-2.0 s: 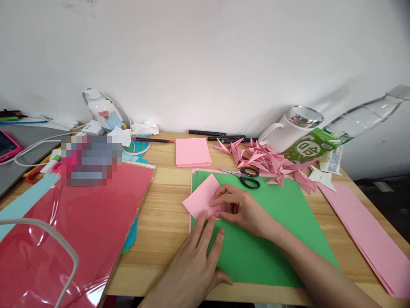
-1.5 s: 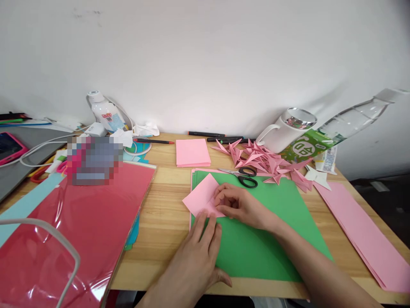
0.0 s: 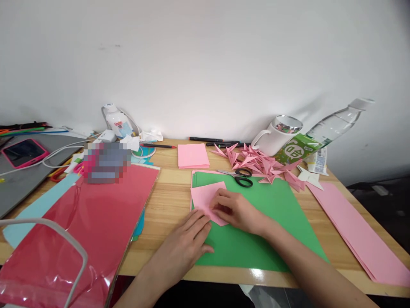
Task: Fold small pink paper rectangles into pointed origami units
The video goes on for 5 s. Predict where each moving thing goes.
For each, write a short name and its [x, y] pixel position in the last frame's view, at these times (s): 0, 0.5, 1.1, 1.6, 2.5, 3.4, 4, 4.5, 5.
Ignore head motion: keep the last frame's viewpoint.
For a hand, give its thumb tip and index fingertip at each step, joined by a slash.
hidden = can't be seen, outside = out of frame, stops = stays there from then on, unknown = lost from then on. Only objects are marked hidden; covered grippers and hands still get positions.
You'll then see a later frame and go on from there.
pink origami paper: [210, 201] [213, 203] [222, 223] [212, 220] [213, 222] stops
left hand: [217, 250]/[214, 225] [214, 236]/[210, 216] [207, 233]/[209, 237] [202, 216]/[207, 209] [203, 218]/[208, 208] [202, 222]/[209, 218] [203, 222]/[213, 213] [203, 222]/[212, 216] [201, 220]/[211, 216]
right hand: [215, 211]/[213, 214] [214, 211]/[210, 208] [219, 197]/[212, 185] [219, 197]/[210, 198] [217, 208]/[211, 208] [215, 211]/[207, 209] [214, 211]/[207, 212] [216, 205]/[206, 205] [215, 206]/[206, 207]

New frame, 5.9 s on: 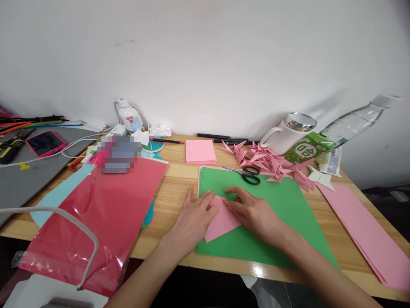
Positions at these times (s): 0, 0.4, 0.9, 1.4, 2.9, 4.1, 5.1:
pink origami paper: [220, 217] [220, 217] [217, 220] [224, 215] [227, 212] stops
left hand: [207, 211]/[212, 214] [206, 209]/[212, 214] [207, 211]/[216, 205] [212, 216]/[208, 220] [215, 210]/[218, 201] [214, 212]/[221, 205] [214, 214]/[222, 205]
right hand: [234, 206]/[224, 204] [239, 209]/[231, 207] [230, 216]/[230, 206] [220, 191]/[217, 179] [228, 200]/[222, 202] [228, 203]/[218, 202] [228, 200]/[217, 199]

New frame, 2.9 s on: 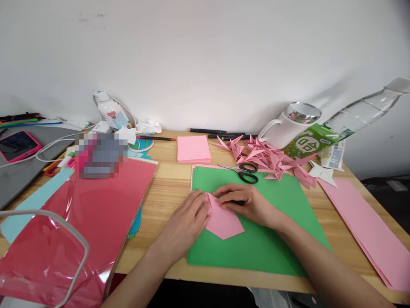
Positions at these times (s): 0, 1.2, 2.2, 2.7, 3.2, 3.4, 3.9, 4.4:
left hand: [208, 216]/[212, 205] [207, 219]/[215, 210] [207, 220]/[216, 209] [207, 221]/[215, 208] [205, 218]/[215, 208] [202, 218]/[214, 210] [200, 217]/[212, 210] [204, 215]/[211, 211]
right hand: [223, 205]/[216, 207] [222, 208]/[212, 208] [222, 205]/[210, 203] [221, 207]/[209, 203] [221, 207]/[210, 207] [221, 207]/[209, 206] [222, 206]/[209, 200] [230, 202]/[218, 209]

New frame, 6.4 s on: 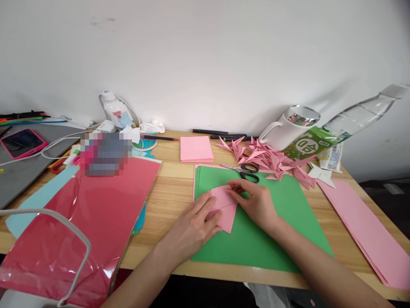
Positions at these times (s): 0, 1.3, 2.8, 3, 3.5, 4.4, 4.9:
right hand: [230, 190]/[228, 186] [226, 205]/[215, 202] [225, 207]/[210, 202] [224, 208]/[209, 202] [224, 206]/[216, 181] [224, 204]/[212, 199] [244, 210]/[227, 204]

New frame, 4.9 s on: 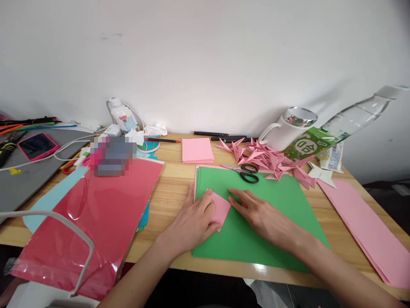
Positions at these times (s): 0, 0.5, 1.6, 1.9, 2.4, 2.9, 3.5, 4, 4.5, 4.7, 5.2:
pink origami paper: [218, 210] [214, 213] [210, 187] [209, 189] [207, 192] [208, 191] [210, 183] [216, 193] [206, 180] [207, 179] [210, 191]
left hand: [220, 225]/[217, 212] [221, 227]/[218, 202] [212, 180]/[208, 184] [210, 180]/[208, 183] [205, 178]/[202, 183] [211, 188]/[206, 191] [211, 185]/[204, 190] [211, 185]/[208, 189] [204, 178]/[200, 168] [204, 180]/[202, 170] [207, 183]/[211, 177]
right hand: [244, 208]/[227, 203] [219, 200]/[223, 202] [213, 186]/[212, 178] [209, 195]/[211, 182] [208, 198]/[206, 189] [208, 197]/[210, 186] [214, 185]/[219, 178] [217, 183]/[213, 175] [221, 193]/[209, 192] [221, 195]/[209, 195] [228, 208]/[213, 203]

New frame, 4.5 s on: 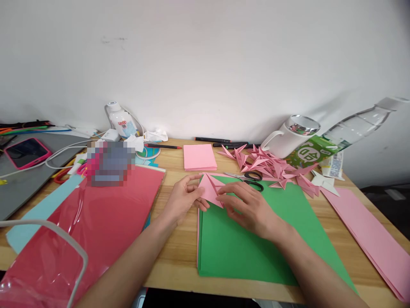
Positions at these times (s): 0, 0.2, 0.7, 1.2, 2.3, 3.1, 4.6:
pink origami paper: [212, 190] [212, 188] [216, 202] [219, 210] stops
left hand: [211, 189]/[205, 177] [210, 190]/[207, 179] [213, 193]/[217, 186] [216, 208]/[220, 214] [209, 219]/[207, 212] [218, 242]/[224, 228] [233, 258]/[225, 232]
right hand: [229, 204]/[216, 203] [229, 206]/[216, 206] [237, 220]/[220, 215] [226, 229]/[221, 230] [221, 211]/[218, 213] [223, 212]/[216, 210] [226, 209]/[217, 205]

